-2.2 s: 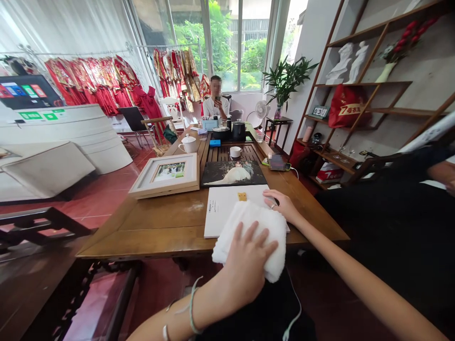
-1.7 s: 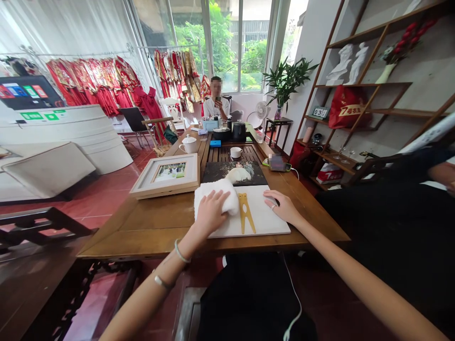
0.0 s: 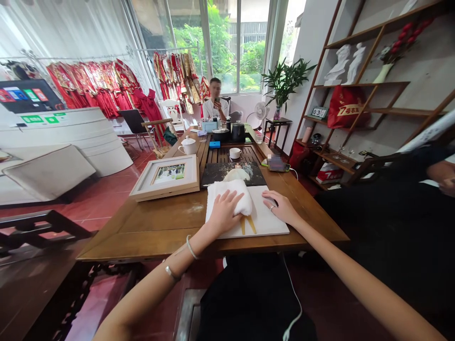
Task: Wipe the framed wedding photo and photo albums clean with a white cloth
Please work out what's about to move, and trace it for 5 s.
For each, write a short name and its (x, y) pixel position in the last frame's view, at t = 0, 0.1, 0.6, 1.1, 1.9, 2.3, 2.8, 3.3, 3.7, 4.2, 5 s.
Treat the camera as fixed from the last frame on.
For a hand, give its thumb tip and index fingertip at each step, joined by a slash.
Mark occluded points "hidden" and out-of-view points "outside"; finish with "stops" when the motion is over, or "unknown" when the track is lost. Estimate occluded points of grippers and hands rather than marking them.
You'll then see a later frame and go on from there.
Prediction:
white cloth: (232, 200) (230, 208) (236, 214) (237, 190) (247, 218) (243, 189) (249, 191) (263, 227) (236, 219) (226, 206) (220, 205)
left hand: (238, 215)/(243, 195) (238, 223)/(245, 202) (239, 234)/(248, 210) (248, 202)/(251, 188) (260, 240)/(265, 215) (253, 201)/(261, 187) (258, 206)/(266, 194) (281, 251)/(282, 224) (244, 236)/(252, 212) (228, 221)/(237, 199) (220, 218)/(234, 200)
right hand: (264, 201)/(260, 198) (264, 201)/(259, 198) (264, 201)/(260, 198) (264, 201)/(259, 198) (268, 200)/(260, 198) (268, 200)/(262, 199) (272, 202)/(272, 198) (270, 197)/(266, 195) (265, 202)/(262, 198) stops

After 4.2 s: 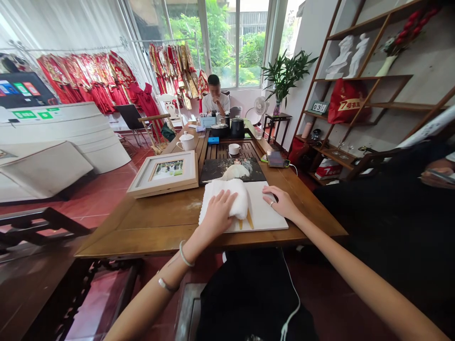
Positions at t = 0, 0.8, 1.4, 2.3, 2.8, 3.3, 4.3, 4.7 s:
white cloth: (225, 202) (219, 201) (220, 198) (223, 215) (223, 193) (235, 211) (237, 186) (247, 225)
left hand: (228, 217)/(237, 195) (219, 214)/(234, 196) (224, 212)/(231, 193) (221, 236)/(229, 209) (230, 200)/(230, 185) (236, 230)/(246, 205) (245, 202)/(250, 189) (256, 248)/(264, 222)

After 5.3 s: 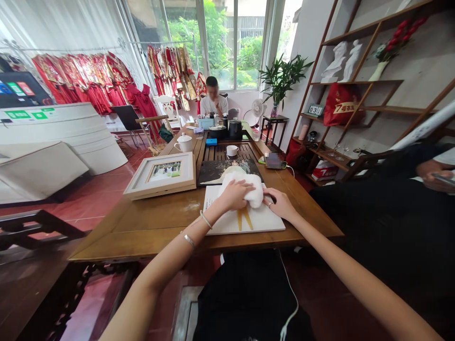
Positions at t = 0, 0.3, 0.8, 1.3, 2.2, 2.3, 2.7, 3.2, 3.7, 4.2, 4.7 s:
white cloth: (242, 189) (247, 188) (257, 228) (229, 199) (233, 224) (224, 220) (215, 194) (218, 224) (215, 193) (215, 212) (220, 198)
left hand: (243, 201)/(256, 190) (248, 197)/(263, 189) (269, 250)/(277, 226) (231, 212)/(241, 194) (229, 245)/(251, 222) (221, 234)/(240, 212) (220, 205)/(227, 187) (218, 242)/(230, 215) (218, 204)/(226, 188) (217, 228)/(228, 206) (225, 208)/(230, 192)
right hand: (263, 199)/(259, 196) (271, 193)/(268, 190) (268, 191)/(263, 189) (264, 197)/(260, 193) (264, 198)/(260, 194) (264, 198)/(260, 193) (265, 197)/(259, 192) (264, 198)/(259, 192) stops

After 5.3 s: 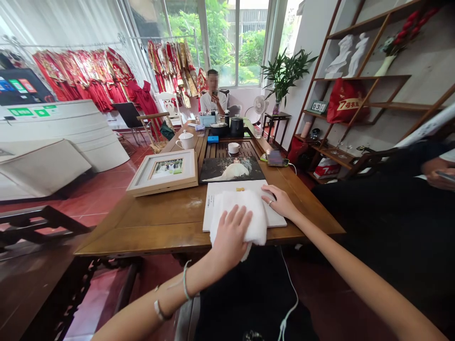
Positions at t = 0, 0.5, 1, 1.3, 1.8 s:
white cloth: (238, 219) (241, 197) (244, 195) (250, 213) (248, 190)
left hand: (243, 238)/(252, 213) (249, 206)/(252, 192) (250, 209)/(256, 195) (256, 232)/(264, 211) (247, 198)/(258, 189)

